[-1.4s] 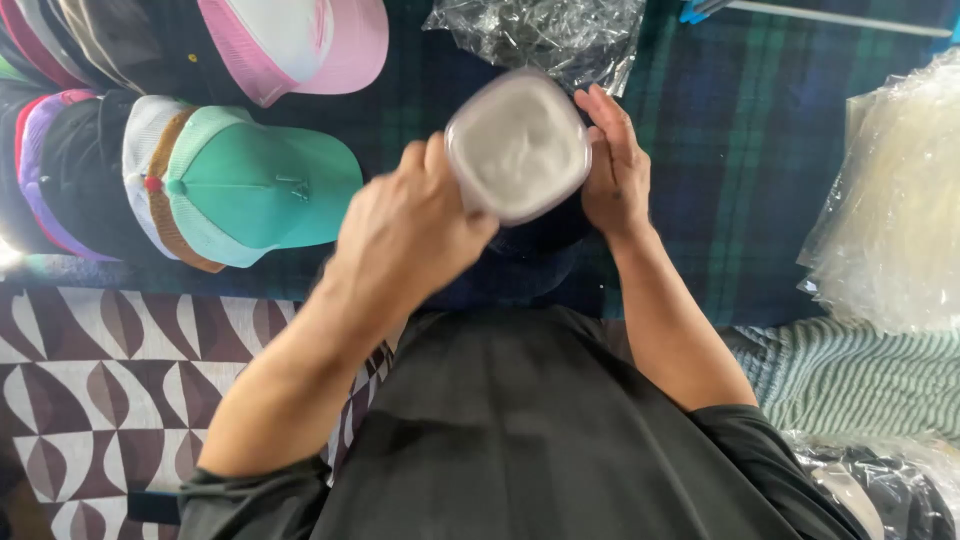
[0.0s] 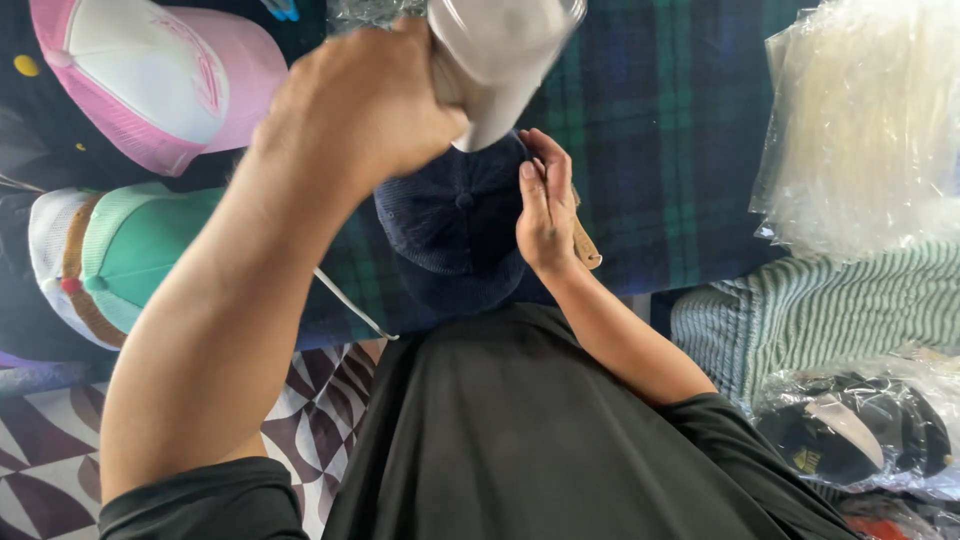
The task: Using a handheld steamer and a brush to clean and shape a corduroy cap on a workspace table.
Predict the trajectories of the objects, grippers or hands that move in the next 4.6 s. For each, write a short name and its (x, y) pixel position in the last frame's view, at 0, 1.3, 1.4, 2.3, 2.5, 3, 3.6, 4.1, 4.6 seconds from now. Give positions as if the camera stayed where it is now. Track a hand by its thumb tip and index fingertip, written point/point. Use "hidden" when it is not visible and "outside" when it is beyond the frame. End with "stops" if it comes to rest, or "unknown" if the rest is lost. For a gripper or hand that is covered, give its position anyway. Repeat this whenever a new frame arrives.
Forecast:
white handheld steamer: (495, 60) (293, 172) (305, 168) (379, 75) (304, 113) (289, 256) (309, 243) (312, 256) (427, 257)
left hand: (444, 119)/(415, 64) (282, 236)/(298, 222) (297, 243)/(308, 225) (343, 113)/(334, 83) (289, 156)/(277, 154) (315, 300)/(306, 289) (337, 284)/(326, 270) (341, 283)/(333, 269) (400, 306)/(366, 300)
right hand: (530, 167)/(534, 134) (528, 161)/(525, 133) (522, 163)/(520, 133) (499, 138)/(488, 107) (501, 135)/(491, 105) (447, 142)/(439, 104) (437, 118)/(432, 98) (440, 116)/(434, 96) (440, 112)/(440, 103)

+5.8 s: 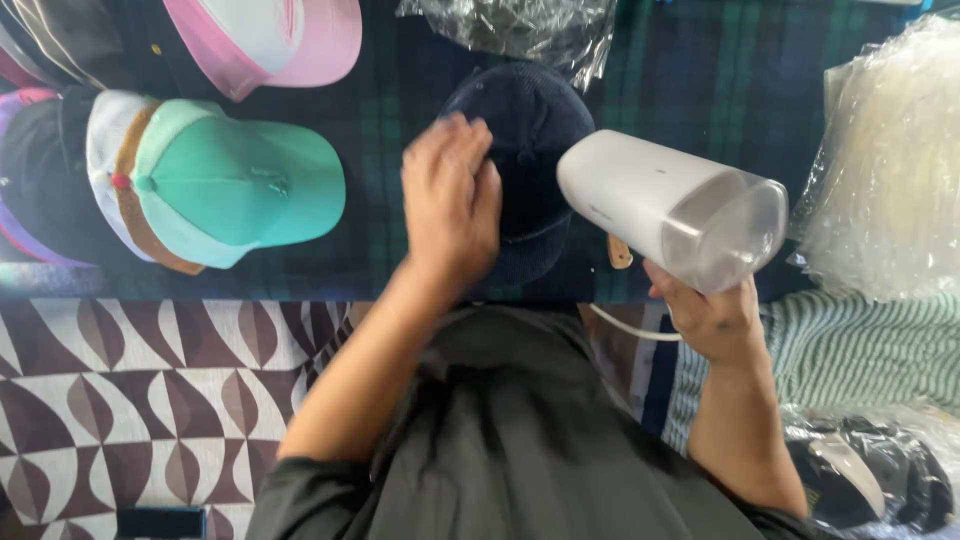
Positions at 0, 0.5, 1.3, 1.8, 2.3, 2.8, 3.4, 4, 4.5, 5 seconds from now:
white handheld steamer: (667, 207) (609, 50) (648, 54) (681, 190) (666, 81) (659, 238) (628, 274) (592, 295) (451, 293) (647, 299)
left hand: (496, 177)/(503, 139) (488, 63)/(509, 67) (484, 68)/(508, 73) (487, 69)/(511, 72) (489, 70)/(513, 72) (490, 76)/(511, 75) (503, 78)/(508, 79) (451, 89)/(457, 84) unknown
right hand: (647, 279)/(624, 254) (626, 117)/(648, 87) (675, 72)/(667, 104) (686, 227)/(665, 233) (686, 108)/(673, 132) (658, 276)/(648, 262) (625, 318)/(688, 314) (597, 331)/(617, 310) (491, 326)/(494, 275) (627, 327)/(651, 315)

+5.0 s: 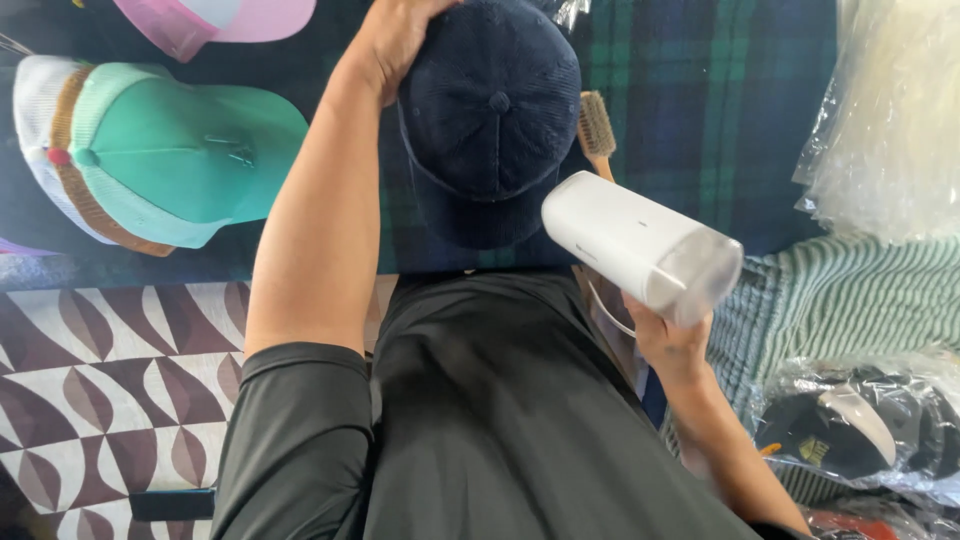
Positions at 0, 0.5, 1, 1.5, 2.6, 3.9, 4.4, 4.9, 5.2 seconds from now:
white handheld steamer: (638, 245) (635, 48) (607, 108) (644, 16) (705, 99) stops
wooden bristle brush: (597, 138) (597, 138) (597, 138) (597, 138) (597, 138) hidden (592, 132) (651, 89) (533, 77)
right hand: (617, 277)/(643, 262) (630, 133)/(661, 82) (623, 171)/(650, 117) (662, 38)/(645, 75) (604, 178)/(613, 157) (591, 30)/(548, 15) (591, 162)/(608, 136) (654, 150)/(661, 123) (586, 114)/(584, 72)

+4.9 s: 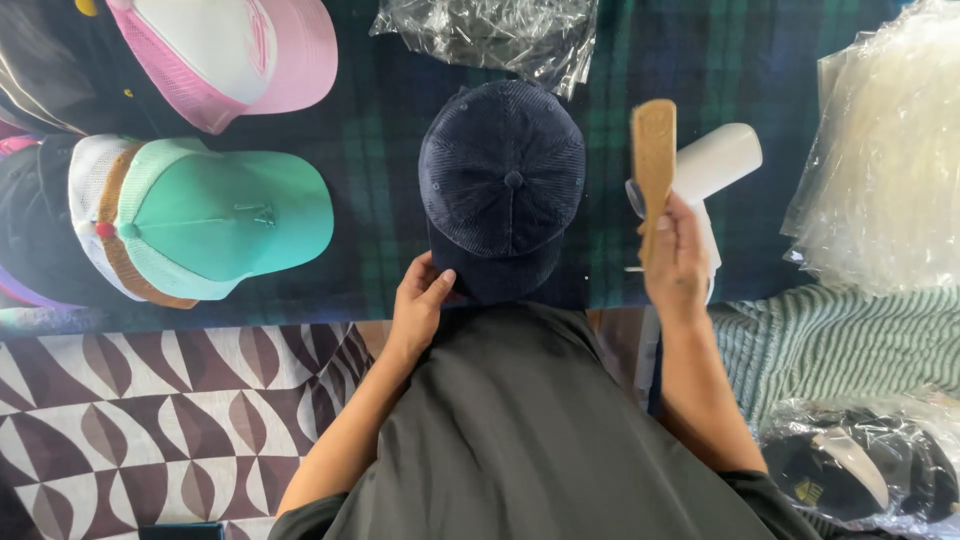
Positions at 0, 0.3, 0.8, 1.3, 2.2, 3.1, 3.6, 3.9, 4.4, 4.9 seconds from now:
wooden bristle brush: (654, 172) (549, 176) (551, 95) (597, 126) (626, 150) (602, 210) (624, 189) (586, 231) (634, 227) (493, 306)
left hand: (453, 274)/(445, 250) (449, 272)/(445, 251) (450, 274)/(446, 252) (449, 275)/(443, 254) (451, 270)/(443, 246) (446, 272)/(441, 250) (449, 272)/(443, 252) (448, 271)/(444, 251) (449, 269)/(443, 249) (465, 314)/(470, 298)
right hand: (657, 225)/(663, 200) (595, 206)/(593, 171) (606, 140)/(600, 112) (622, 156)/(616, 141) (627, 198)/(631, 176) (593, 265)/(605, 233) (611, 242)/(622, 216) (583, 275)/(600, 242) (618, 273)/(640, 247) (529, 331)/(538, 301)

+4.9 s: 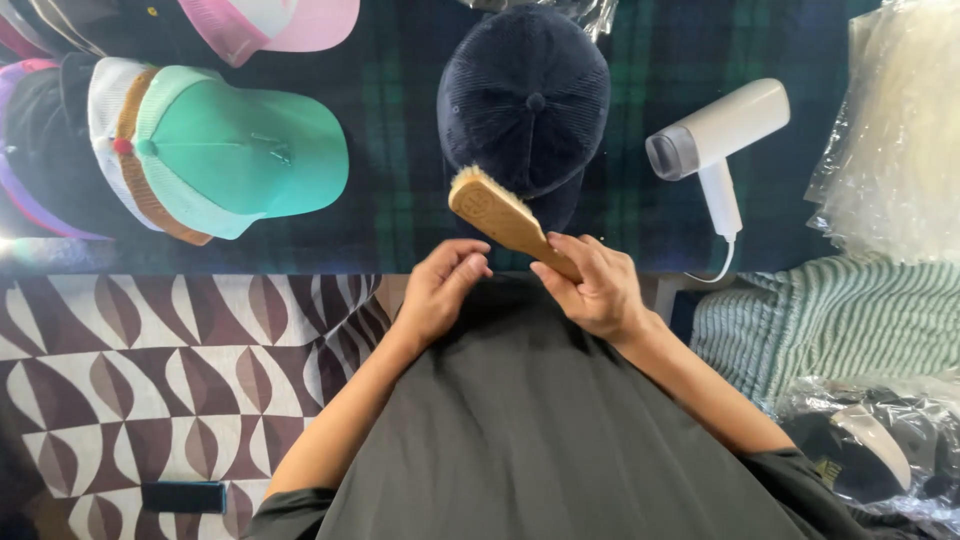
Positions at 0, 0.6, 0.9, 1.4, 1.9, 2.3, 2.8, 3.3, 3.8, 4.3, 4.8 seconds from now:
wooden bristle brush: (510, 222) (439, 216) (534, 170) (428, 155) (472, 97) (417, 97) (524, 101) (562, 8) (463, 69) (430, 159) (510, 183)
left hand: (478, 254)/(483, 240) (480, 238)/(487, 222) (516, 204)/(504, 191) (421, 199)/(426, 184) (452, 131)/(438, 109) (411, 140)/(407, 125) (494, 134)/(470, 95) outside/(511, 29) (417, 95)/(425, 86) (418, 187)/(425, 175) (516, 225)/(507, 210)
right hand: (544, 264)/(555, 229) (492, 273)/(486, 244) (599, 169)/(600, 157) (606, 144)/(615, 128) (586, 141)/(604, 115) (585, 142)/(611, 97) (581, 150)/(610, 98) (583, 150)/(613, 99) (580, 148)/(616, 94) (587, 150)/(620, 101) (517, 234)/(517, 198)

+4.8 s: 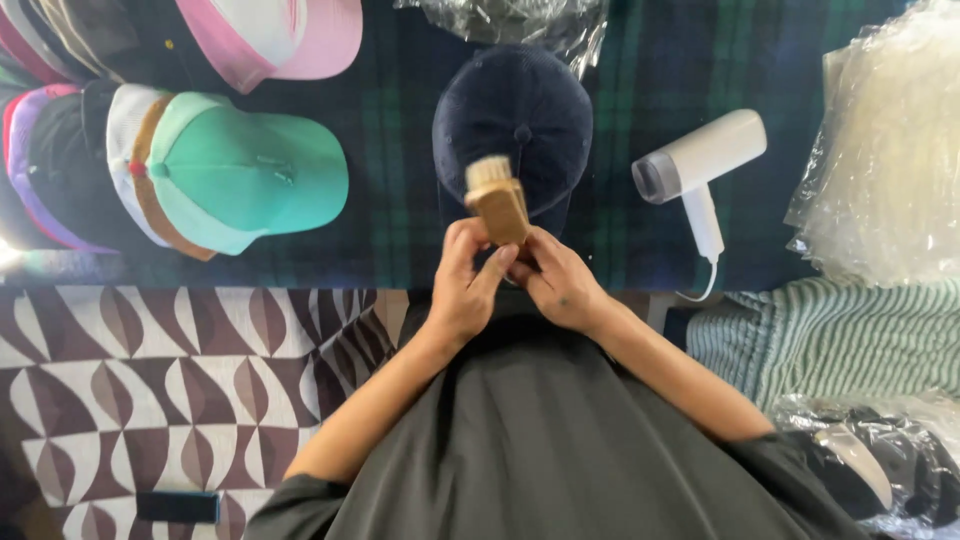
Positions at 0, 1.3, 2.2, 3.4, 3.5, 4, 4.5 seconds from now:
wooden bristle brush: (499, 207) (505, 257) (533, 253) (584, 119) (572, 79) (507, 170) (550, 105)
left hand: (505, 247)/(497, 233) (443, 226)/(449, 223) (442, 222)/(449, 220) (446, 225)/(453, 221) (446, 226)/(452, 222) (506, 236)/(507, 196) (522, 109)/(506, 89)
right hand: (506, 255)/(507, 221) (539, 270)/(542, 256) (583, 242)/(583, 234) (618, 150)/(618, 156) (600, 121)/(608, 140) (544, 227)/(568, 214) (594, 177)/(606, 151)

